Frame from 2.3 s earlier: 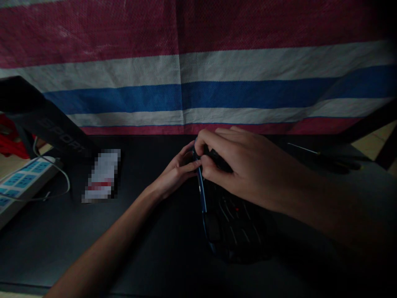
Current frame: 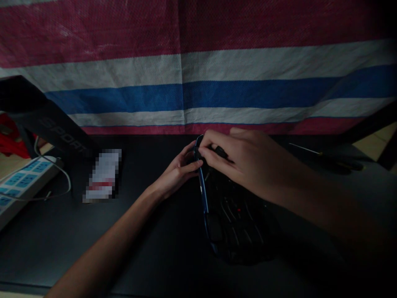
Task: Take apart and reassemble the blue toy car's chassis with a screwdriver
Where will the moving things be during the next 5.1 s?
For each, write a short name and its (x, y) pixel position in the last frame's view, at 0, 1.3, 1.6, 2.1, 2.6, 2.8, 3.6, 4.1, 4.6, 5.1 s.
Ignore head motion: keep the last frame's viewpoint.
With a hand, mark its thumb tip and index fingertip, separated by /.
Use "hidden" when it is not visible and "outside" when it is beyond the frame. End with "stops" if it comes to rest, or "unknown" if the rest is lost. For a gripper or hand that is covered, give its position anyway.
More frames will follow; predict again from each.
small black-handled screwdriver: (218, 155) (216, 162) (215, 155) (215, 156) (214, 155) (215, 159) (217, 163) (217, 159) (209, 165) (226, 157)
right hand: (203, 153)/(204, 155) (202, 165)/(194, 158) (201, 154)/(199, 155) (201, 156)/(201, 160) (203, 156)/(195, 154) (209, 163)/(197, 159) (229, 172)/(205, 178) (222, 168)/(203, 171) (218, 174)/(202, 169) (212, 139)/(225, 136)

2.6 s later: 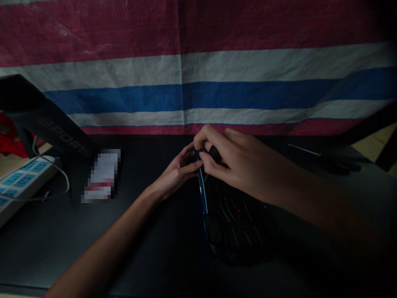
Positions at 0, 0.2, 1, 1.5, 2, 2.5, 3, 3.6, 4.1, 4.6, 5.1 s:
black toy car chassis: (234, 204) (234, 205) (234, 204) (233, 202) (233, 202) (231, 198) (230, 195) (230, 195) (229, 196) (230, 198) (233, 199)
small black-handled screwdriver: (214, 156) (214, 161) (216, 164) (216, 160) (208, 166) (226, 159) (287, 164) (255, 172) (258, 174) (268, 195) (268, 195)
left hand: (203, 166)/(201, 143) (204, 167)/(202, 143) (202, 170)/(201, 144) (203, 168)/(201, 143) (202, 171)/(200, 142) (203, 163)/(202, 143) (203, 163)/(202, 142) (204, 165)/(202, 143) (203, 164)/(203, 142) (205, 169)/(200, 139) (206, 168)/(198, 135)
right hand: (203, 157)/(195, 155) (209, 164)/(196, 161) (229, 173)/(204, 179) (222, 169)/(202, 172) (218, 175)/(202, 171) (212, 140)/(225, 138) (277, 149)/(287, 148) (256, 167)/(247, 167) (261, 164)/(246, 163) (193, 149)/(205, 132) (194, 150)/(203, 134)

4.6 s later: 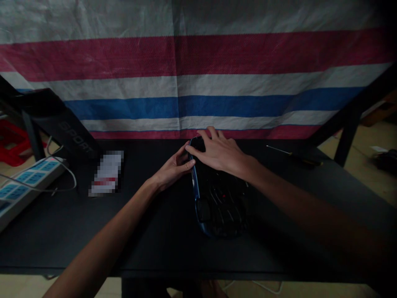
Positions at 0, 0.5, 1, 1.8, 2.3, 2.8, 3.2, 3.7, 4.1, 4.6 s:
small black-handled screwdriver: (244, 180) (244, 180) (244, 180) (238, 145) (214, 147) (213, 151) (212, 151) stops
right hand: (187, 147)/(197, 135) (188, 149)/(196, 136) (190, 144)/(195, 137) (233, 129)/(235, 134) (209, 146)/(210, 147) (203, 150)/(206, 150) (205, 156)/(200, 149) (206, 153)/(202, 150) (203, 150)/(201, 150) (202, 153)/(196, 149)

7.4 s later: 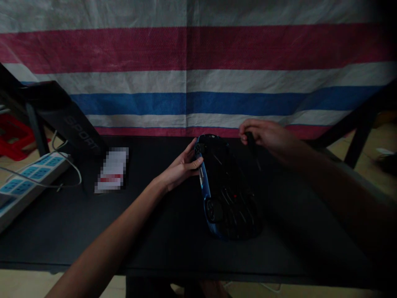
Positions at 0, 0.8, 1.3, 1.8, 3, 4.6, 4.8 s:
blue toy car body shell: (210, 191) (210, 192) (210, 191) (211, 193) (216, 184) (213, 184) (212, 185)
black toy car chassis: (228, 187) (227, 187) (229, 188) (233, 191) (260, 170) (254, 183) (254, 183)
left hand: (206, 161)/(199, 137) (205, 161)/(201, 138) (204, 157)/(198, 135) (208, 159)/(198, 134) (198, 155)/(191, 133) (192, 155)/(190, 135) (192, 155)/(190, 134)
right hand: (248, 138)/(242, 135) (217, 137)/(221, 136) (196, 147)/(205, 135) (197, 145)/(204, 134) (254, 144)/(244, 147) (257, 164)/(247, 159) (257, 165)/(249, 159)

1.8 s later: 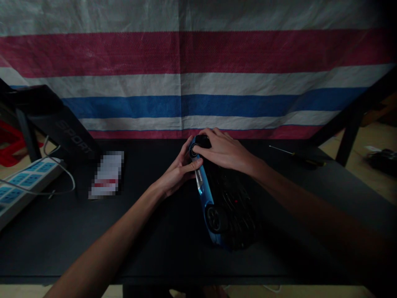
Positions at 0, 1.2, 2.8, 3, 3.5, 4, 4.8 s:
blue toy car body shell: (208, 195) (212, 186) stops
black toy car chassis: (230, 193) (256, 172) (251, 184) stops
left hand: (205, 162)/(194, 136) (194, 158)/(187, 136) (188, 158)/(186, 137) stops
right hand: (193, 148)/(200, 136) (249, 146)/(239, 148) (253, 165)/(243, 160) (253, 166)/(245, 161) stops

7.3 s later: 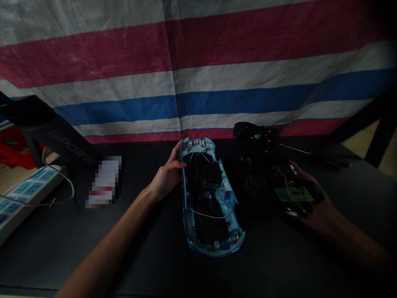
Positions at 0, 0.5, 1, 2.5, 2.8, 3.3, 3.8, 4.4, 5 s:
blue toy car body shell: (208, 196) (210, 195) (202, 206) (209, 195) stops
left hand: (187, 164)/(185, 140) (190, 162)/(187, 142) (194, 164)/(186, 139) (191, 166)/(190, 147) stops

